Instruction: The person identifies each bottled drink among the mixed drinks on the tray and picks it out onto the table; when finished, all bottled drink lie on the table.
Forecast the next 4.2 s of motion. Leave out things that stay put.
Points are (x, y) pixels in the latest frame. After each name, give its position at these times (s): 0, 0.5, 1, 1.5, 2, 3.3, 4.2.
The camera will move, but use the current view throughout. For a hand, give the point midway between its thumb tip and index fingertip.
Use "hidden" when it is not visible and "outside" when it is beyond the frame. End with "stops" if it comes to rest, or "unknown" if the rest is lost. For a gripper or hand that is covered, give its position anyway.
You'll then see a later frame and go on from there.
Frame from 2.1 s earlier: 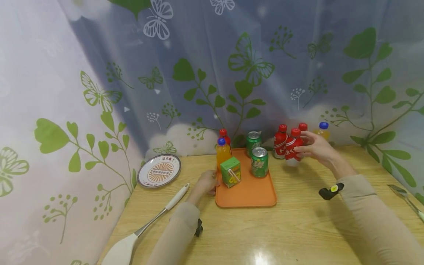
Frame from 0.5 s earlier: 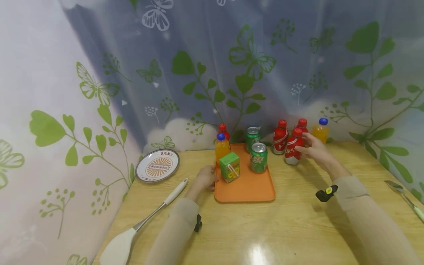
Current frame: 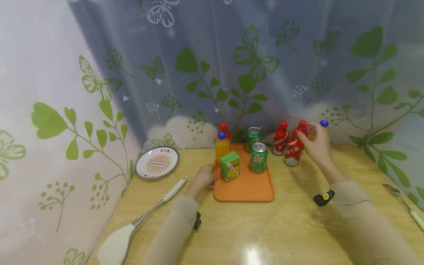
orange juice bottle with blue cap: (223, 148) (223, 148) (223, 148) (223, 148) (222, 147) (221, 144) (234, 128)
right hand: (296, 128) (260, 123) (233, 131) (223, 141) (221, 142) (220, 137) (233, 120)

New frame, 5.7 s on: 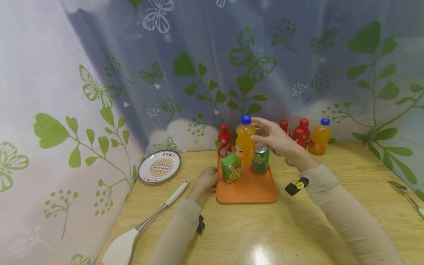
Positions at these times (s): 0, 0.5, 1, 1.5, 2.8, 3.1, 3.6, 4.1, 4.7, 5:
orange juice bottle with blue cap: (246, 139) (252, 144) (260, 142) (269, 141) (317, 144) (320, 143) (320, 144) (318, 146) stops
right hand: (246, 130) (250, 132) (259, 131) (270, 131) (314, 134) (316, 134) (313, 135) (311, 136) (316, 134) (320, 129)

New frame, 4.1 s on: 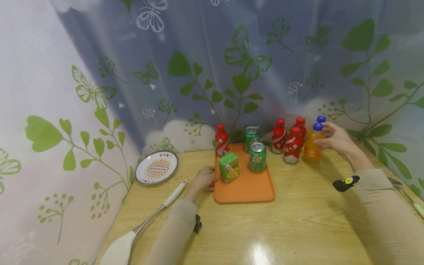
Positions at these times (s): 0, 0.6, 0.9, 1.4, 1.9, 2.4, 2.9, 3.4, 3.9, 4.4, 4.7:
right hand: (307, 134) (312, 132) (317, 127) (279, 111) (242, 120) (228, 127) (223, 133) (221, 135) (221, 135) (220, 135) (219, 131)

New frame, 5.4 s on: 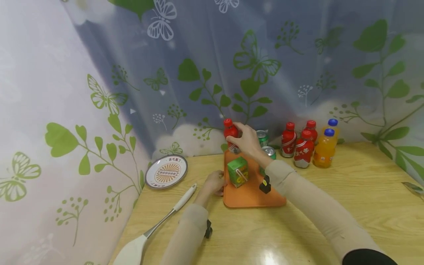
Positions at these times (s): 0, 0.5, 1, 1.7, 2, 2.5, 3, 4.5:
red bottle with red cap: (231, 135) (232, 133) (236, 131) (253, 133) (261, 134) (277, 135) (299, 140) (321, 161)
right hand: (228, 130) (229, 127) (234, 124) (253, 123) (261, 125) (278, 124) (296, 130) (317, 147)

